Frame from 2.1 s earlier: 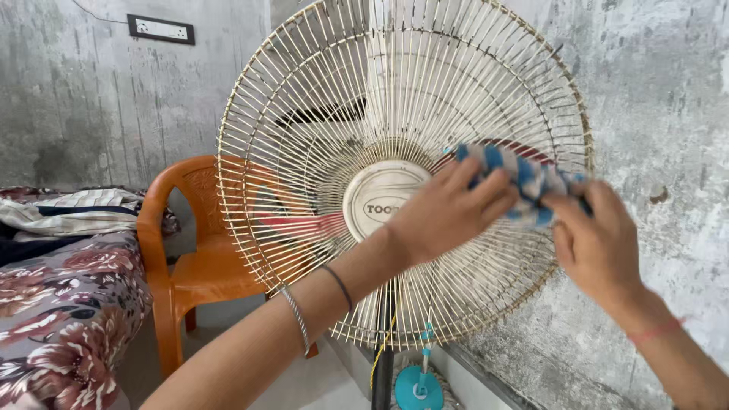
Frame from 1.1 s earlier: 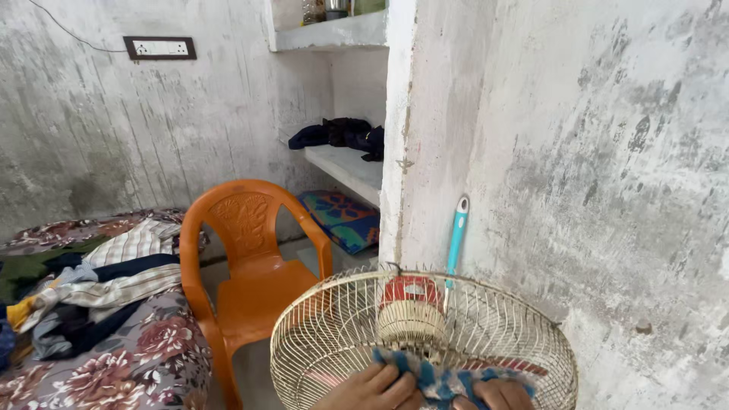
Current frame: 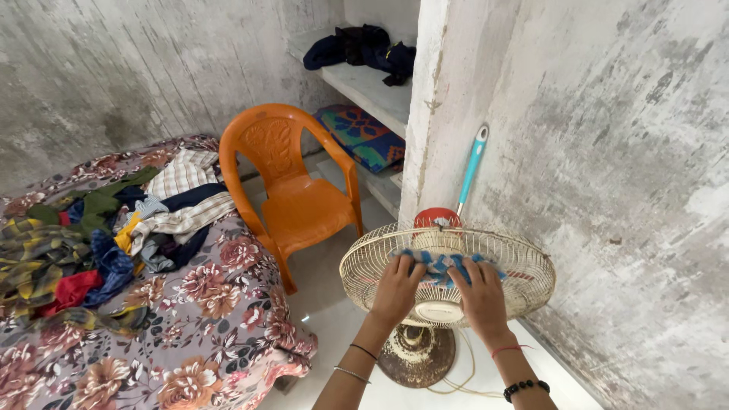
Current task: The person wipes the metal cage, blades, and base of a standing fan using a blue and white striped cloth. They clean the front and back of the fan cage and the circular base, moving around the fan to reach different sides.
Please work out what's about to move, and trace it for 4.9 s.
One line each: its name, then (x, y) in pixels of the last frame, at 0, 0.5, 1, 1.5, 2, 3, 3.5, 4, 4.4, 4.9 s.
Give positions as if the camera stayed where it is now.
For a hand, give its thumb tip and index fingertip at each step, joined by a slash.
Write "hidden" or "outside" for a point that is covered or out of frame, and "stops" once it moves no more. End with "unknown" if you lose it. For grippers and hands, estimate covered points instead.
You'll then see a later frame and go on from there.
blue and white striped cloth: (442, 268) (462, 237) (468, 271) (479, 262) (458, 262) (380, 259) (359, 271) (382, 312) (421, 265) (432, 290)
left hand: (412, 279)/(421, 268) (428, 255)/(441, 240) (440, 282)/(448, 270) (457, 265)/(465, 251) (430, 277)/(435, 265) (358, 285)/(359, 271) (337, 291)/(335, 279) (360, 330)/(361, 316) (381, 278)/(386, 267) (407, 300)/(413, 289)
right hand: (462, 286)/(451, 268) (491, 263)/(480, 241) (487, 292)/(479, 277) (495, 292)/(490, 274) (486, 290)/(477, 274) (381, 277)/(376, 264) (369, 287)/(354, 274) (388, 328)/(377, 313) (436, 283)/(425, 274) (451, 314)/(439, 301)

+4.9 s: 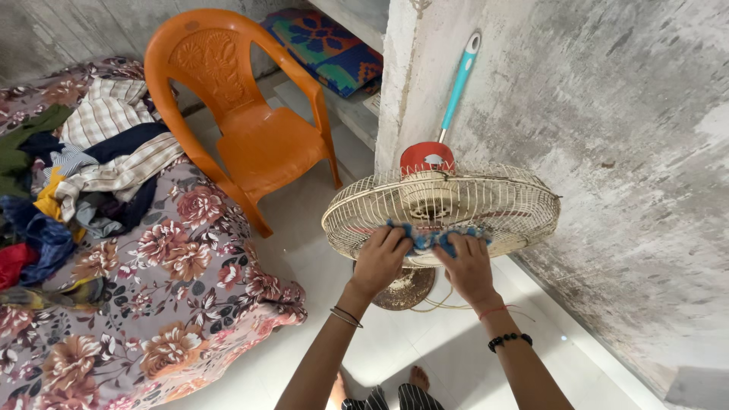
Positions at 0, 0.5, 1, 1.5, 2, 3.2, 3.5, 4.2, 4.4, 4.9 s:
blue and white striped cloth: (428, 238) (507, 199) (521, 219) (522, 244) (542, 216) (443, 223) (428, 200) (364, 201) (371, 229) (431, 159)
left hand: (402, 252)/(409, 240) (474, 216)/(489, 200) (503, 233)/(513, 217) (504, 265)/(513, 251) (534, 233)/(539, 220) (399, 245)/(414, 231) (393, 227)/(403, 209) (326, 237)/(330, 214) (343, 254)/(343, 237) (397, 190)/(398, 162)
right hand: (448, 260)/(435, 248) (528, 225)/(524, 209) (535, 246)/(535, 237) (526, 260)/(532, 249) (546, 242)/(549, 229) (464, 242)/(455, 240) (447, 215)/(441, 200) (358, 225)/(350, 205) (373, 245)/(363, 230) (450, 177)/(446, 157)

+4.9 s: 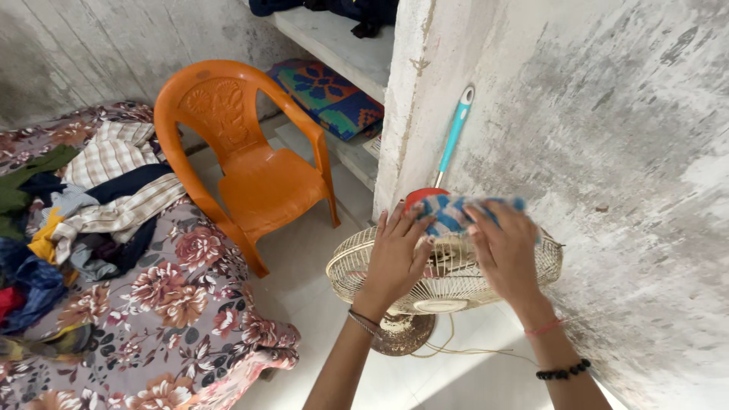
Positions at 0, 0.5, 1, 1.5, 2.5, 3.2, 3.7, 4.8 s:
blue and white striped cloth: (458, 213) (431, 204) (381, 230) (348, 230) (442, 249) (505, 245) (501, 276) (586, 239)
left hand: (425, 242)/(426, 215) (415, 200)/(407, 209) (370, 231)/(370, 229) (343, 229)/(338, 227) (424, 274)/(428, 247) (493, 270)/(512, 246) (488, 299)/(513, 279) (593, 269)/(601, 242)
right hand: (477, 231)/(471, 211) (441, 197)/(444, 204) (386, 230)/(377, 220) (358, 238)/(360, 221) (470, 269)/(451, 253) (536, 263)/(537, 239) (531, 294)/(525, 281) (622, 251)/(618, 234)

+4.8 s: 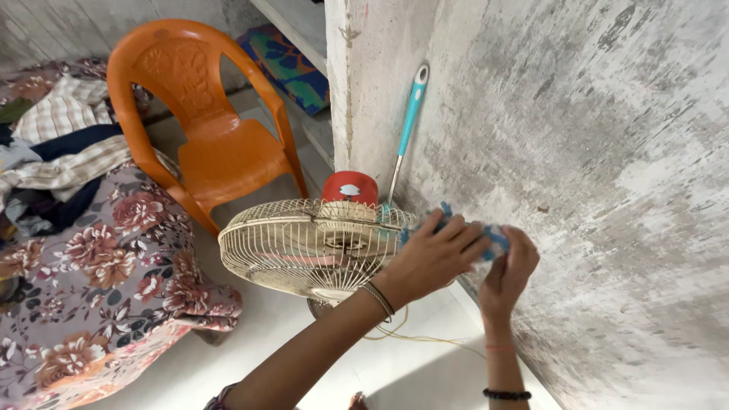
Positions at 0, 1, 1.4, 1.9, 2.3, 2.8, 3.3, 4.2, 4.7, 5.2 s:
blue and white striped cloth: (467, 235) (384, 248) (369, 276) (333, 249) (318, 281) (267, 250) (229, 255) (320, 267) (355, 270) (390, 267)
left hand: (464, 267)/(475, 239) (373, 288)/(387, 262) (359, 297)/(370, 285) (317, 270)/(324, 256) (298, 298)/(304, 283) (255, 266)/(247, 250) (229, 273)/(215, 259) (277, 275)/(287, 266) (330, 287)/(343, 271) (367, 282)/(381, 267)
right hand: (504, 250)/(503, 231) (402, 271)/(407, 253) (387, 296)/(391, 279) (344, 266)/(338, 252) (326, 300)/(309, 287) (265, 272)/(246, 260) (222, 279)/(206, 265) (326, 295)/(314, 281) (377, 287)/(371, 280) (417, 293)/(416, 281)

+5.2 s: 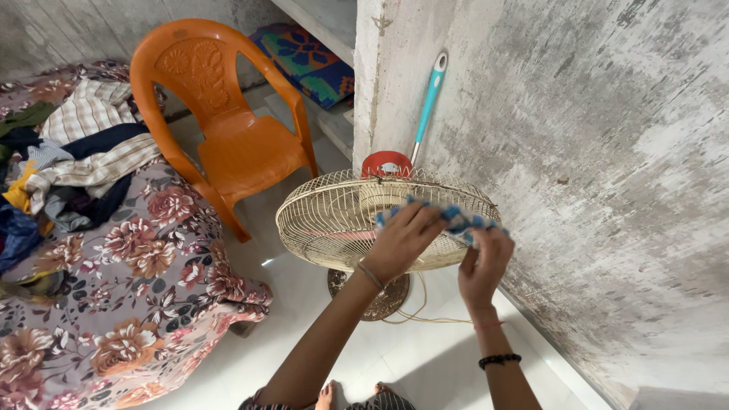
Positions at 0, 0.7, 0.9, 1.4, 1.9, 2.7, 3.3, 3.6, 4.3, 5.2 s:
blue and white striped cloth: (449, 221) (430, 239) (433, 249) (479, 229) (404, 249) (382, 236) (321, 208) (327, 206) (304, 217) (308, 249)
left hand: (429, 235)/(443, 219) (419, 251)/(427, 243) (418, 260)/(433, 248) (484, 248)/(489, 243) (397, 262)/(406, 254) (363, 247)/(371, 231) (297, 225)/(302, 206) (305, 228)/(306, 205) (285, 236)/(283, 216) (292, 270)/(291, 253)
right hand: (472, 244)/(472, 232) (442, 260)/(445, 243) (449, 267)/(449, 251) (483, 249)/(494, 240) (417, 267)/(424, 255) (401, 250)/(393, 234) (336, 227)/(326, 209) (339, 228)/(324, 209) (319, 234)/(301, 222) (316, 262)/(302, 251)

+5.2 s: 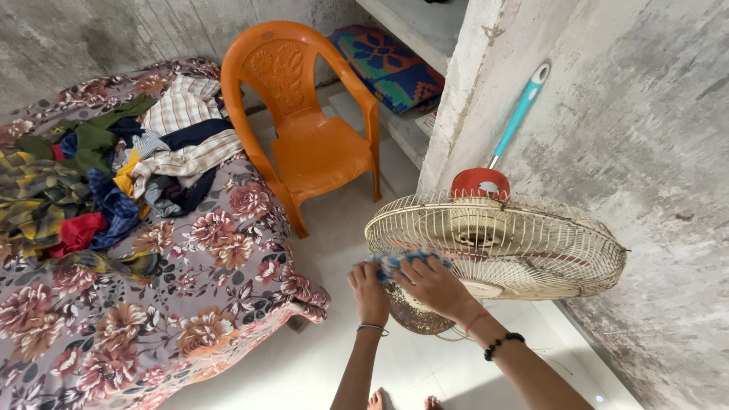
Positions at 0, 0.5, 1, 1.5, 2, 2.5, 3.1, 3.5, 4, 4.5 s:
blue and white striped cloth: (399, 264) (394, 262) (570, 228) (565, 244) (534, 279) (568, 201) (576, 181) (538, 255) (517, 241) (479, 260)
left hand: (377, 283)/(378, 265) (374, 272)/(375, 251) (517, 241)/(541, 226) (533, 263)/(557, 245) (499, 290)/(525, 276) (537, 198)/(548, 186) (547, 185)/(557, 170) (505, 270)/(530, 251) (479, 249)/(498, 232) (439, 270)/(455, 258)
right hand: (409, 281)/(395, 268) (411, 281)/(394, 267) (590, 256)/(586, 242) (590, 278)/(596, 258) (558, 304)/(556, 294) (593, 216)/(579, 201) (593, 191)/(579, 187) (544, 276)/(560, 254) (550, 264)/(549, 246) (506, 280)/(489, 264)

